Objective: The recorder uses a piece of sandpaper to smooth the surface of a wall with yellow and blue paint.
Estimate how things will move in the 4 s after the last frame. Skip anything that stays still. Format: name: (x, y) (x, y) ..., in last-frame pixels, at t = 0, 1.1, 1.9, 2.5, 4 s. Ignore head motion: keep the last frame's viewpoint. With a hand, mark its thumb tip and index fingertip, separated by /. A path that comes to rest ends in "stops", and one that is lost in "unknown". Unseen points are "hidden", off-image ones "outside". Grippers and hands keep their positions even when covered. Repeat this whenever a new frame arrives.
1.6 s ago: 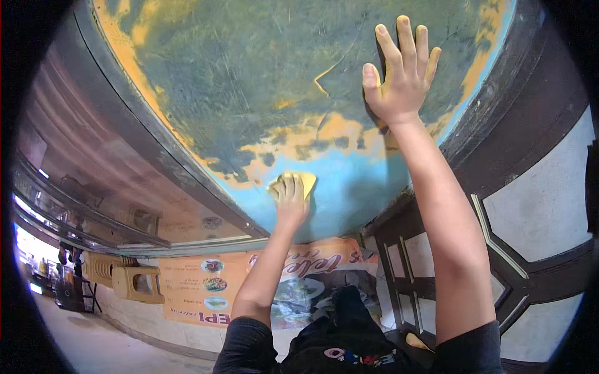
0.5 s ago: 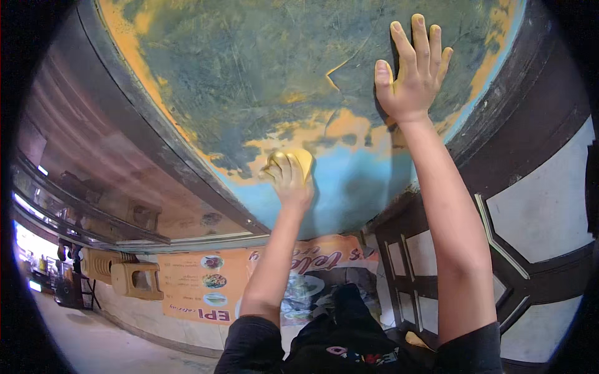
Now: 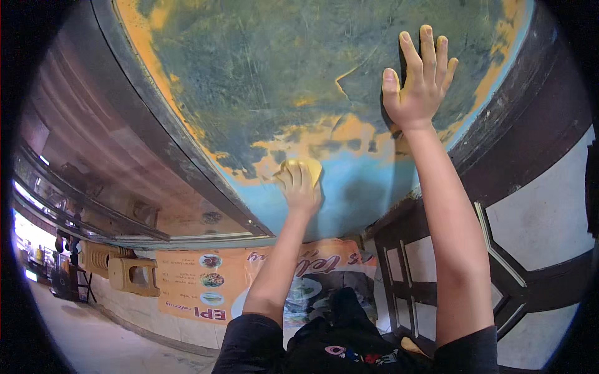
yellow sandpaper sheet: (300, 172) (281, 183) (290, 186) (275, 169) (271, 166)
left hand: (317, 183)/(300, 165) (301, 187)/(280, 172) (302, 189)/(289, 169) (296, 178)/(273, 161) (291, 178)/(269, 161)
right hand: (387, 68)/(398, 35) (395, 67)/(409, 34) stops

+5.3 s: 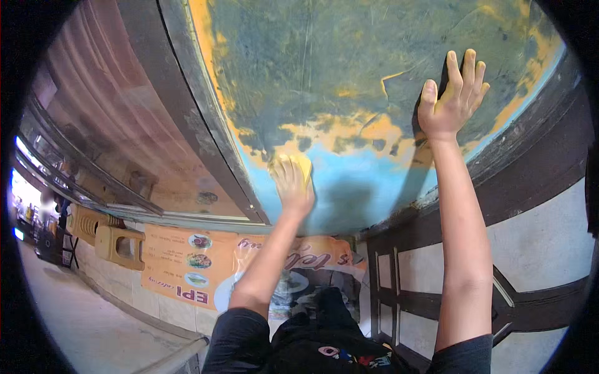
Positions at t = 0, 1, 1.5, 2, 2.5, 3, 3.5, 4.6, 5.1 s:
yellow sandpaper sheet: (293, 167) (304, 180) (314, 169) (318, 175) (318, 152) (318, 132) (318, 142) (333, 177) (319, 169)
left hand: (306, 176)/(288, 155) (315, 189)/(307, 167) (325, 182)/(314, 157) (329, 185)/(316, 164) (329, 167)/(314, 143) (337, 150)/(318, 128) (345, 159)/(322, 137) (348, 188)/(340, 166) (332, 177)/(318, 157)

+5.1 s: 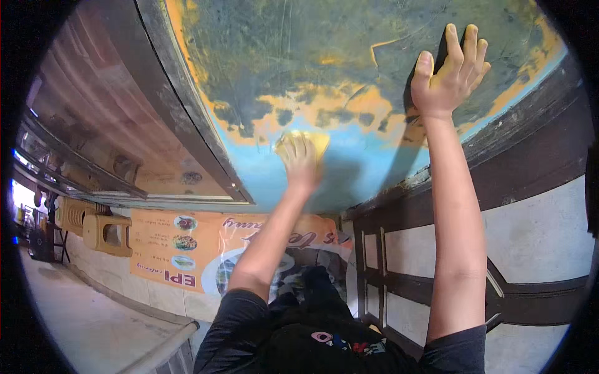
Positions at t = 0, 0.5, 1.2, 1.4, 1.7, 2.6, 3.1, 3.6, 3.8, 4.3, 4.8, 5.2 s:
yellow sandpaper sheet: (302, 145) (288, 119) (289, 138) (289, 112) (290, 104) (279, 115) (277, 112) (274, 109) (276, 109) (279, 111) (268, 122) (274, 123)
left hand: (316, 154)/(302, 132) (311, 138)/(290, 116) (310, 147)/(293, 126) (311, 130)/(289, 108) (316, 123)/(292, 98) (299, 123)/(290, 102) (296, 121)/(286, 101) (294, 120)/(286, 98) (296, 122)/(287, 100) (295, 123)/(289, 101) (291, 140)/(277, 116) (295, 138)/(285, 113)
right hand: (421, 50)/(446, 24) (424, 48)/(448, 22) (423, 50)/(448, 23) (423, 48)/(448, 22) (426, 50)/(450, 25) (420, 49)/(444, 24) (415, 48)/(439, 21) (399, 87)/(416, 61) (401, 88)/(419, 63) (404, 87)/(423, 63) (411, 90)/(429, 65) (411, 89)/(429, 63)

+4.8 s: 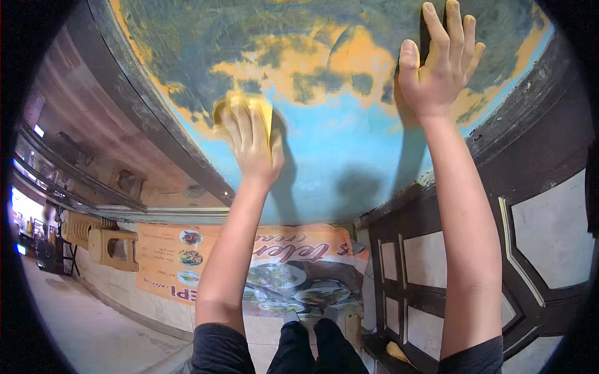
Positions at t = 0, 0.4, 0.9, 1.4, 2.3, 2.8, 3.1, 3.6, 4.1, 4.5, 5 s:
yellow sandpaper sheet: (244, 114) (250, 114) (252, 85) (270, 79) (246, 57) (267, 86) (280, 108) (258, 98) (254, 100) (266, 135) (263, 177)
left hand: (275, 133)/(253, 105) (279, 130)/(260, 100) (283, 116)/(265, 78) (304, 116)/(286, 78) (281, 95)/(263, 51) (292, 121)/(279, 85) (294, 131)/(277, 97) (292, 129)/(267, 95) (282, 123)/(257, 93) (285, 149)/(265, 123) (264, 185)/(259, 165)

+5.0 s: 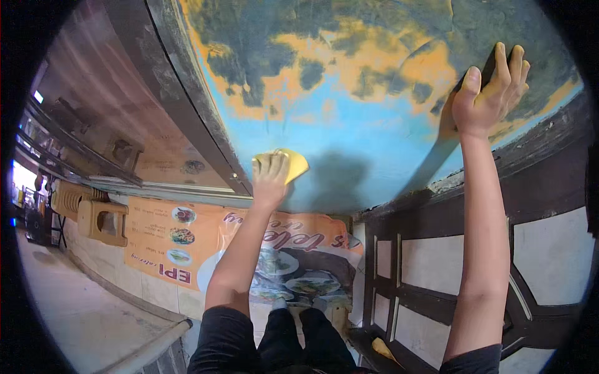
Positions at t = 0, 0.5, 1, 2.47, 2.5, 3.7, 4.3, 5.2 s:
yellow sandpaper sheet: (281, 165) (263, 163) (290, 166) (301, 144) (306, 138) (328, 118) (314, 141) (307, 126)
left hand: (281, 173)/(279, 151) (276, 168)/(259, 148) (299, 173)/(291, 151) (311, 162)/(303, 134) (318, 156)/(309, 126) (337, 137)/(332, 105) (327, 153)/(321, 124) (320, 139)/(299, 111)

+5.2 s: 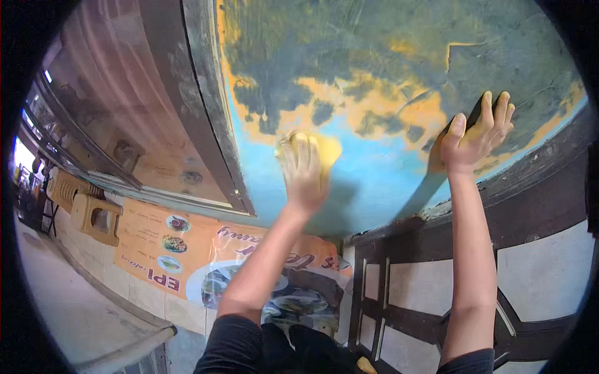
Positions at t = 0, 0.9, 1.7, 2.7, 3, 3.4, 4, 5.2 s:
yellow sandpaper sheet: (311, 151) (328, 156) (318, 170) (315, 145) (309, 149) (306, 151) (320, 118) (320, 136)
left hand: (322, 165)/(305, 137) (334, 172)/(330, 141) (317, 186)/(321, 157) (320, 165)/(323, 130) (309, 165)/(317, 135) (303, 169)/(312, 135) (320, 150)/(329, 115) (320, 166)/(323, 127)
right hand: (461, 112)/(487, 90) (461, 112)/(486, 89) (459, 113)/(484, 89) (458, 107)/(485, 85) (465, 108)/(489, 84) (464, 107)/(489, 83) (452, 111)/(476, 88) (448, 113)/(470, 90)

